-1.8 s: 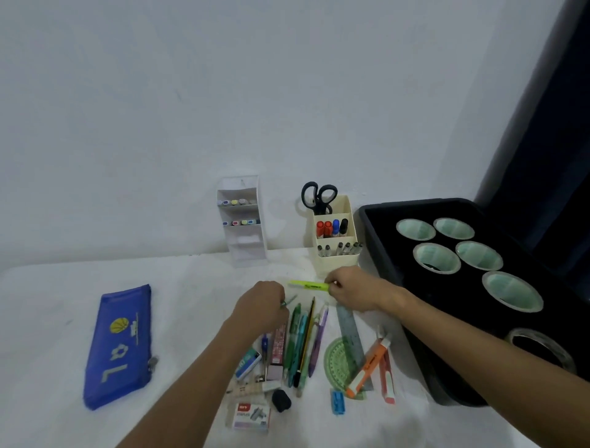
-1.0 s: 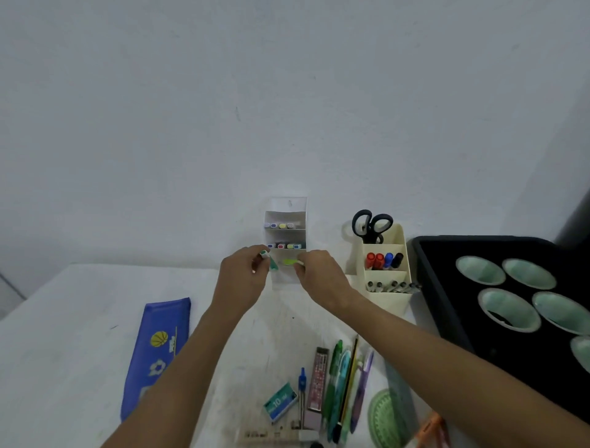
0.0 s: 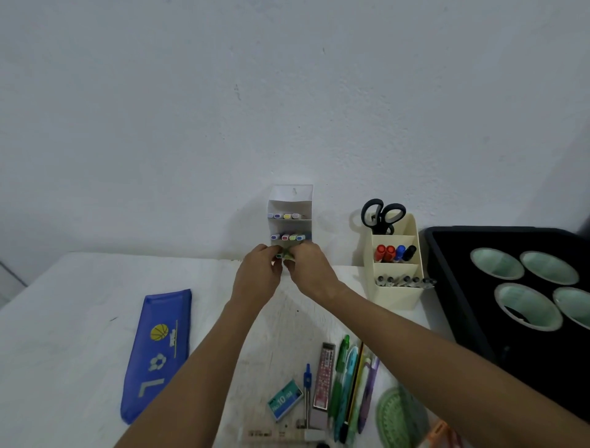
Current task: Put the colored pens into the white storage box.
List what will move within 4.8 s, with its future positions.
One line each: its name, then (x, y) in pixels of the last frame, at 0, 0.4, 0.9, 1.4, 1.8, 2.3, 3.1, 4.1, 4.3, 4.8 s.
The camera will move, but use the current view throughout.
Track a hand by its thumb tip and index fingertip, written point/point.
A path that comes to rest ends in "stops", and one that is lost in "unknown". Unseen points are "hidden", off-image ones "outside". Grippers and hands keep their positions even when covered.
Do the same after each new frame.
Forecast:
orange highlighter: (434, 433) (434, 433) (434, 433) (442, 418) (378, 385) (357, 384) (323, 382) (296, 255) stops
pink-red highlighter: (454, 440) (454, 440) (454, 440) (454, 440) (449, 440) (432, 434) (407, 415) (314, 253) (312, 255) (306, 258)
left hand: (276, 257)/(282, 251) (276, 265)/(276, 250) (366, 361)/(369, 347) (443, 437)/(429, 427) (378, 399)/(366, 387) (379, 372)/(367, 363) (346, 346)/(345, 319) (293, 253)/(291, 243) (291, 253)/(292, 245) (291, 256)/(297, 246)
right hand: (286, 258)/(284, 252) (291, 271)/(294, 261) (421, 373)/(405, 360) (457, 370)/(441, 363) (460, 408)/(440, 375) (435, 396)/(429, 380) (436, 399)/(422, 381) (316, 254)/(311, 247) (311, 256)/(304, 247) (306, 260)/(299, 254)

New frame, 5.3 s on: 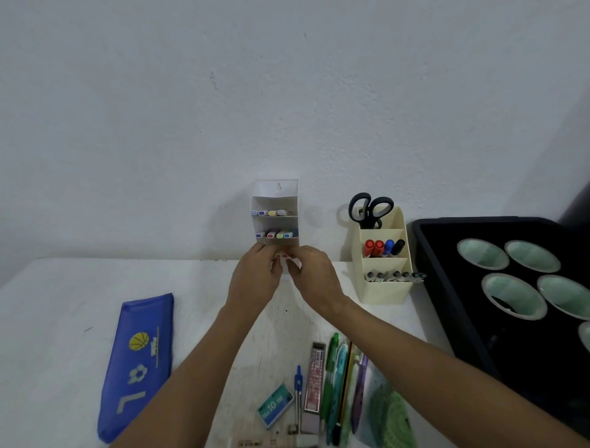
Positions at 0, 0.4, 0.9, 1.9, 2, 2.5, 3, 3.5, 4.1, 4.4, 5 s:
beige marker: (274, 442) (274, 442) (274, 442) (276, 430) (262, 393) (269, 251) (276, 255) stops
left hand: (277, 256)/(281, 249) (281, 282)/(279, 267) (281, 385)/(283, 371) (295, 408)/(287, 391) (299, 357)/(300, 336) (274, 246)/(274, 243) (279, 254)/(279, 244) (277, 265)/(276, 245) (274, 250)/(271, 256) (278, 252)/(275, 253) (283, 260)/(276, 247)
right hand: (288, 257)/(283, 251) (297, 281)/(291, 272) (351, 389)/(338, 376) (322, 377)/(314, 340) (320, 384)/(314, 340) stops

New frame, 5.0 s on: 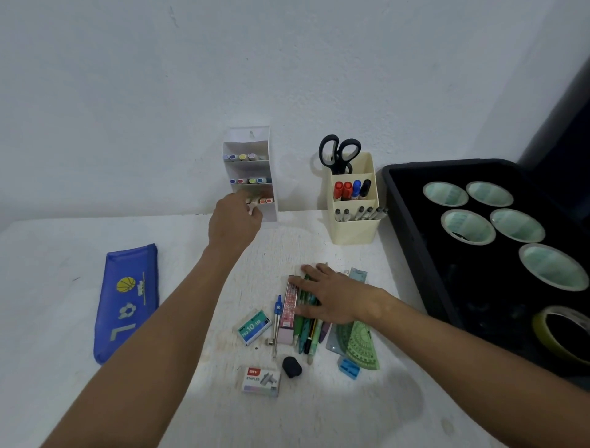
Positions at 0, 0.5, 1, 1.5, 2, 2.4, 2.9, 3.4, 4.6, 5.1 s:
green and blue staple box: (253, 326) (253, 326) (253, 326) (255, 327) (221, 325) (219, 330) (213, 312) (235, 230) (251, 212) (251, 212)
white and red staple box: (261, 381) (261, 381) (261, 381) (261, 381) (254, 348) (256, 330) (255, 298) (263, 229) (264, 214) (263, 212)
left hand: (257, 204)/(251, 193) (281, 287)/(277, 276) (268, 303)/(264, 289) (255, 348)/(259, 304) (230, 340)/(228, 304) (225, 348)/(223, 311) (228, 321)/(196, 286) (240, 236)/(231, 234) (250, 216)/(252, 217) (248, 224)/(254, 218)
right hand: (295, 310)/(290, 274) (293, 309)/(291, 274) (295, 294)/(297, 276) (263, 357)/(265, 342) (250, 362)/(248, 337) (256, 349)/(242, 311) (242, 314)/(253, 274) (261, 236)/(264, 230) (269, 216)/(265, 212) (265, 221)/(264, 209)

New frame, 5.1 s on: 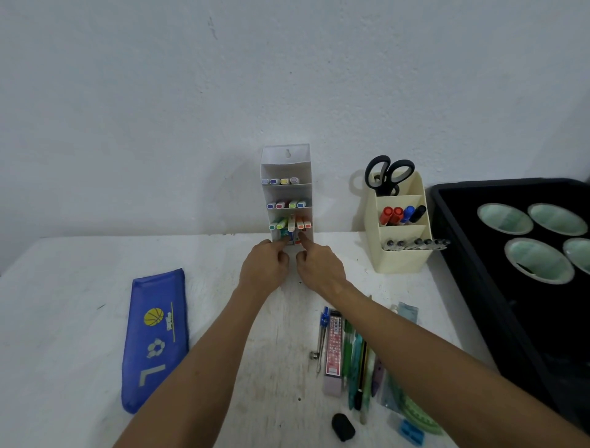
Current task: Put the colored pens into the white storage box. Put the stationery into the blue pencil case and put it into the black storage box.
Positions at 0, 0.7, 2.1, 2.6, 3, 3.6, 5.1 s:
blue pencil case: (155, 337) (155, 337) (312, 298) (435, 323) (472, 327) (457, 333) (452, 329)
clear gray ruler: (398, 351) (398, 351) (398, 351) (398, 351) (398, 351) (383, 364) hidden
green protractor: (418, 411) (418, 411) (418, 411) (418, 411) (418, 411) (418, 411) (464, 441)
left hand: (281, 249)/(286, 241) (280, 253)/(283, 232) (306, 316)/(282, 307) (396, 306)/(381, 327) (401, 303)/(391, 323) (385, 314)/(380, 322) (446, 388)/(413, 363)
right hand: (301, 247)/(298, 232) (297, 257)/(296, 231) (332, 297)/(324, 310) (487, 326)/(464, 307) (505, 321)/(483, 294) (473, 313)/(473, 312) (476, 304)/(466, 290)

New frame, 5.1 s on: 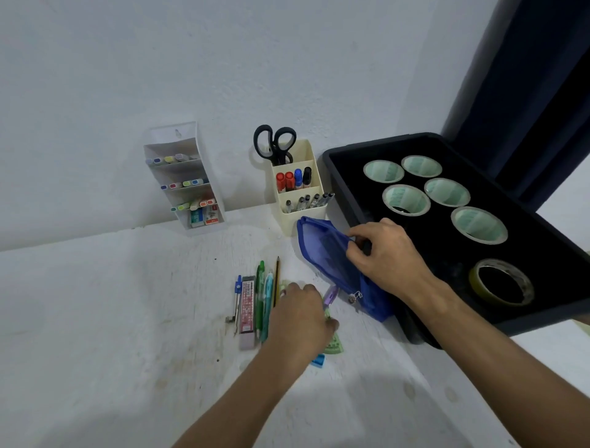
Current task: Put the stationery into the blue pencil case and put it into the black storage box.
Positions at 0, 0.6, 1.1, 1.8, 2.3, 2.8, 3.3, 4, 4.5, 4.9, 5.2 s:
green protractor: (332, 341) (306, 331) (318, 301) (338, 252) (324, 280) stops
purple pen: (330, 296) (330, 296) (330, 296) (330, 296) (302, 278) (304, 249) (319, 256) (335, 263) stops
pale green pen: (283, 288) (283, 288) (283, 288) (283, 288) (283, 288) (283, 288) (283, 288) (283, 288) (282, 311) (317, 268) (326, 269)
left hand: (339, 314)/(314, 302) (311, 294)/(301, 277) (281, 277)/(273, 292) (323, 241)/(320, 232) (315, 295)/(304, 294) (313, 245)/(306, 244) (330, 246)/(334, 253) (282, 298)/(267, 300) (290, 297)/(276, 303) (317, 256)/(315, 268) (324, 252)/(320, 258)
right hand: (350, 239)/(345, 231) (349, 241)/(344, 229) (347, 242)/(340, 223) (349, 241)/(346, 245) (355, 235)/(348, 228) (348, 241)/(344, 234) (350, 240)/(344, 246) (342, 246)/(341, 246) (342, 244)/(339, 239) stops

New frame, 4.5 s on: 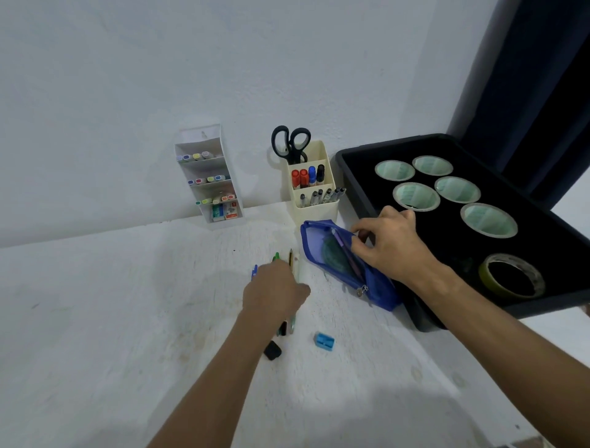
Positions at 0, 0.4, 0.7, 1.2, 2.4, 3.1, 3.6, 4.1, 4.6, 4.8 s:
pale green pen: (295, 294) (329, 254) (337, 257) stops
yellow and black pencil: (288, 292) (288, 292) (288, 292) (288, 292) (320, 259) (344, 245) (348, 249) stops
teal pen: (280, 311) (280, 311) (280, 311) (280, 311) (280, 311) (280, 311) (280, 311) (279, 265) (293, 283) (310, 243)
left hand: (303, 283)/(290, 287) (329, 245)/(327, 255) (335, 243)/(332, 248) (304, 250)/(302, 260) (319, 245)/(313, 261) (338, 244)/(340, 249) (294, 249)/(296, 251) (282, 283)/(281, 282) (299, 264)/(291, 280) (314, 234)/(314, 248)
right hand: (352, 233)/(349, 230) (354, 229)/(350, 228) (354, 231)/(349, 228) (348, 235)/(341, 229) (353, 231)/(343, 228) (354, 232)/(341, 227) (345, 236)/(344, 243) (356, 232)/(351, 230) stops

